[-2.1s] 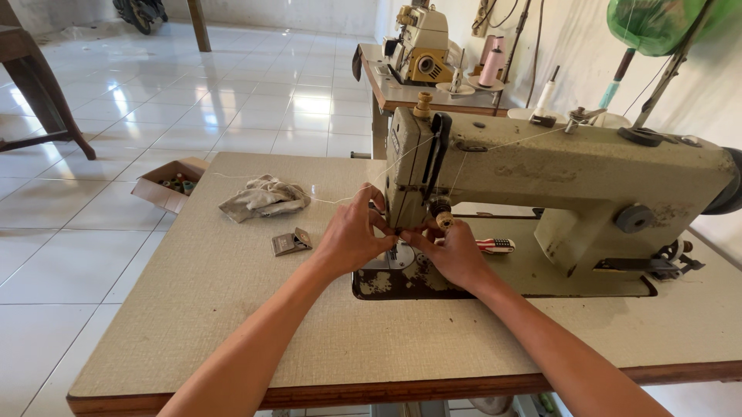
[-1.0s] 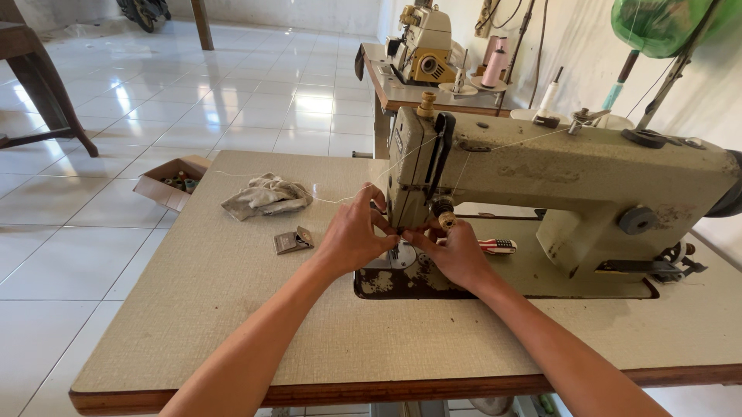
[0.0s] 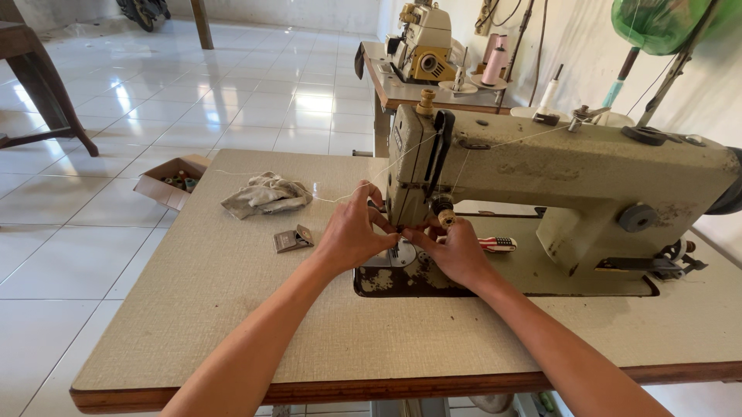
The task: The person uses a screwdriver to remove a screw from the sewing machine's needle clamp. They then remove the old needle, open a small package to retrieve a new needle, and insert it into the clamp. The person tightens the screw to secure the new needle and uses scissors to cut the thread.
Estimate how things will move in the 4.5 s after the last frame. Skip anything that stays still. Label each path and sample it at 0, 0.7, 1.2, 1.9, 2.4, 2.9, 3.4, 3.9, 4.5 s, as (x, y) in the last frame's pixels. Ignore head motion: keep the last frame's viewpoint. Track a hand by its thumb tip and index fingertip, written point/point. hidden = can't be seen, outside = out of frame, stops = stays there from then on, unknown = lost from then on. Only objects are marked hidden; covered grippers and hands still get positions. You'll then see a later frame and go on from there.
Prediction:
screwdriver with flag-pattern handle: (490, 244) (490, 244) (490, 244) (490, 244) (475, 244) (461, 243) (463, 241) (461, 242) (488, 245)
left hand: (397, 239)/(379, 202) (395, 238)/(379, 205) (393, 240)/(380, 205) (395, 238)/(381, 207) (356, 231)/(356, 220) (366, 242)/(372, 230) (380, 256)/(381, 224) (378, 247)/(376, 219) (387, 246)/(374, 215)
right hand: (405, 234)/(408, 232) (405, 237)/(413, 232) (404, 236)/(411, 234) (402, 234)/(407, 231) (434, 220)/(447, 208) (452, 223)/(465, 230) (436, 241)/(455, 240) (435, 248)/(452, 246) (402, 236)/(412, 236)

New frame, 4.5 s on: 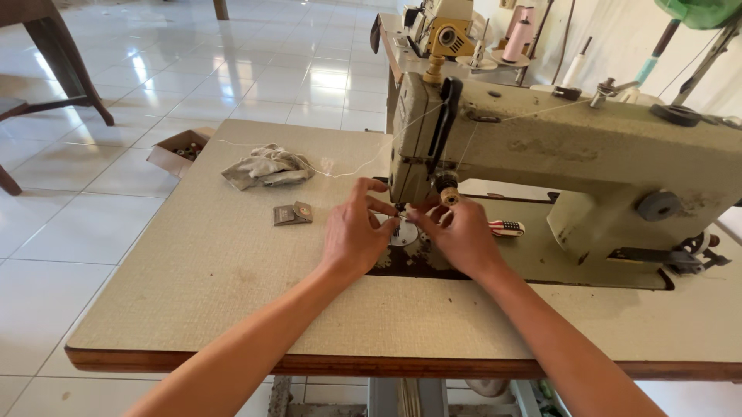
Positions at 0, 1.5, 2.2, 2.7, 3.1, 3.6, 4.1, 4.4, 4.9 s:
right hand: (407, 214)/(418, 214) (405, 211)/(409, 207) (405, 214)/(407, 202) (407, 214)/(410, 208) (407, 213)/(408, 206) (409, 209)/(411, 208) (407, 213)/(414, 211) stops

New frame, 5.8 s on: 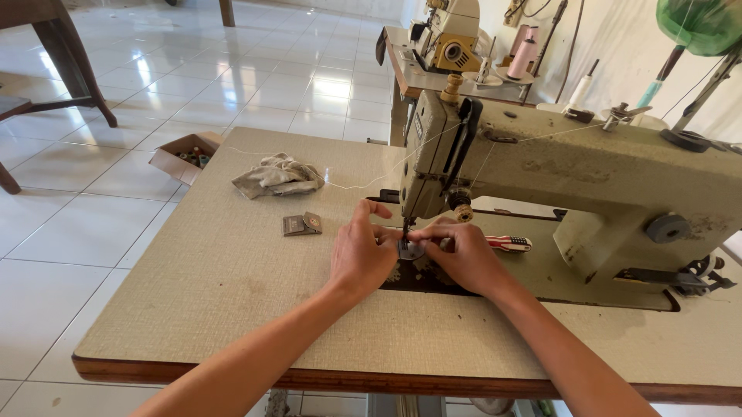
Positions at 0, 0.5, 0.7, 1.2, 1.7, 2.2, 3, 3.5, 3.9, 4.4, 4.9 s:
screwdriver with flag-pattern handle: (499, 242) (499, 242) (499, 242) (476, 240) (494, 229) (502, 236) (518, 236) (516, 235) (523, 238) stops
left hand: (382, 238)/(383, 215) (387, 241)/(389, 212) (393, 239)/(387, 211) (409, 230)/(388, 205) (438, 247)/(418, 250) (442, 228)/(460, 235) (440, 224)/(458, 229) stops
right hand: (421, 246)/(409, 237) (426, 253)/(407, 239) (440, 242)/(429, 233) (474, 246)/(473, 242) (485, 239)/(479, 231) (478, 243)/(480, 226) (485, 245)/(493, 236) (481, 244)/(493, 234) (488, 241)/(492, 238) stops

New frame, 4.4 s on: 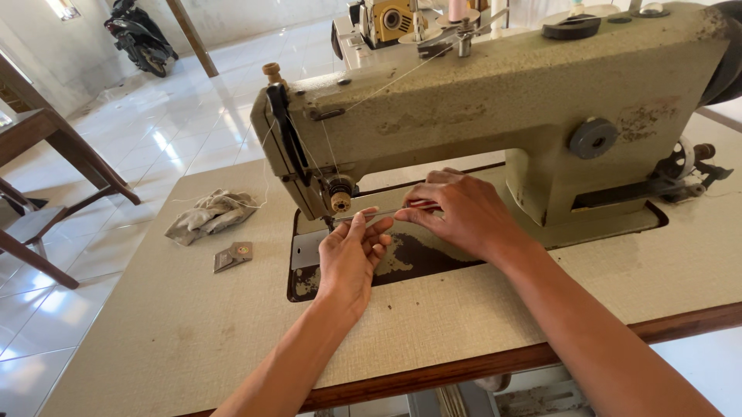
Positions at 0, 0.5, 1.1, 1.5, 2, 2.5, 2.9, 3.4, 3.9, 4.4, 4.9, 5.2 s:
screwdriver with flag-pattern handle: (406, 208) (406, 209) (413, 211) (412, 209) (410, 210) (408, 208) (410, 206) (409, 206) (407, 202) (392, 199) (391, 201) (398, 203)
left hand: (356, 215)/(375, 213) (357, 215)/(374, 215) (358, 215)/(374, 215) (357, 216)/(375, 214) (356, 216)/(375, 212) (356, 214)/(376, 210) (356, 216)/(375, 212) (357, 216)/(376, 212) (346, 239)/(350, 233) (285, 218)/(288, 178) (291, 224)/(288, 184) (312, 229)/(297, 206)
right hand: (395, 220)/(415, 207) (397, 219)/(415, 209) (400, 225)/(421, 213) (398, 227)/(419, 207) (398, 229)/(419, 208) (399, 227)/(420, 210) (398, 226)/(417, 204) (399, 226)/(416, 205) (397, 220)/(411, 196) (397, 215)/(384, 204) (397, 220)/(387, 208) (419, 211)/(416, 206)

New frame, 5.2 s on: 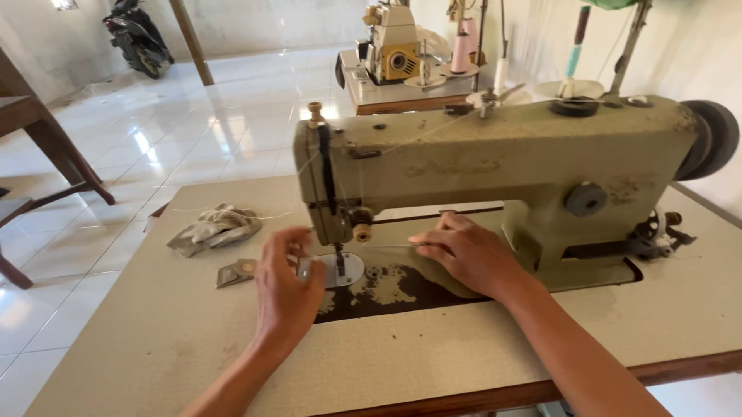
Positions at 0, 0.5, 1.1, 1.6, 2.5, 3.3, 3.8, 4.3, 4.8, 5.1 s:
screwdriver with flag-pattern handle: (412, 246) (410, 245) (452, 231) (448, 241) (472, 249) stops
white sewing thread: (276, 215) (276, 215) (276, 215) (254, 222) (181, 272) (287, 244) (299, 231) (309, 231) (303, 237) (293, 244)
left hand: (319, 258)/(307, 234) (336, 252)/(326, 260) (276, 234)/(267, 200) (204, 258)/(216, 259) (164, 337)/(176, 325) (300, 372)/(314, 341) (292, 287)/(302, 286) (291, 281)/(295, 281) (299, 289)/(304, 285) (288, 286)/(290, 283)
right hand: (422, 250)/(418, 245) (420, 251)/(423, 244) (459, 239)/(465, 230) (454, 248)/(460, 246) (240, 294)/(227, 292) (292, 269)/(299, 270) (404, 291)/(405, 306) (471, 250)/(474, 252) (365, 298)/(368, 279) (328, 292)/(331, 285)

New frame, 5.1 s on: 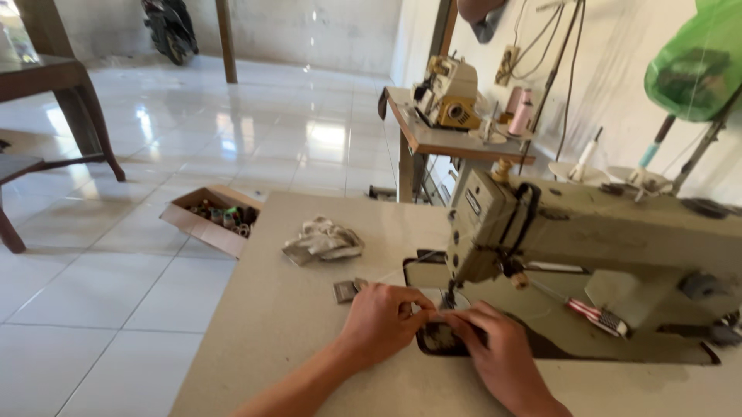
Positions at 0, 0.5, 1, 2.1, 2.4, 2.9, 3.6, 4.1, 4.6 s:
crumpled grey rag: (323, 241) (323, 241) (323, 241) (213, 210) (356, 276) (487, 384) (660, 378) outside outside
white sewing thread: (400, 269) (412, 245) (461, 258) hidden hidden (405, 325) stops
left hand: (432, 312)/(428, 308) (402, 286)/(398, 290) (438, 316)/(416, 324) (214, 220)/(220, 205) (344, 309)/(359, 279) (484, 414)/(477, 362) (612, 411)/(604, 352) outside/(594, 369) (602, 406)/(586, 375)
right hand: (455, 323)/(448, 315) (558, 303)/(551, 306) (542, 312)/(545, 298) (551, 319)/(551, 315) (564, 336)/(565, 322) outside/(479, 368) (653, 412)/(646, 384) outside outside

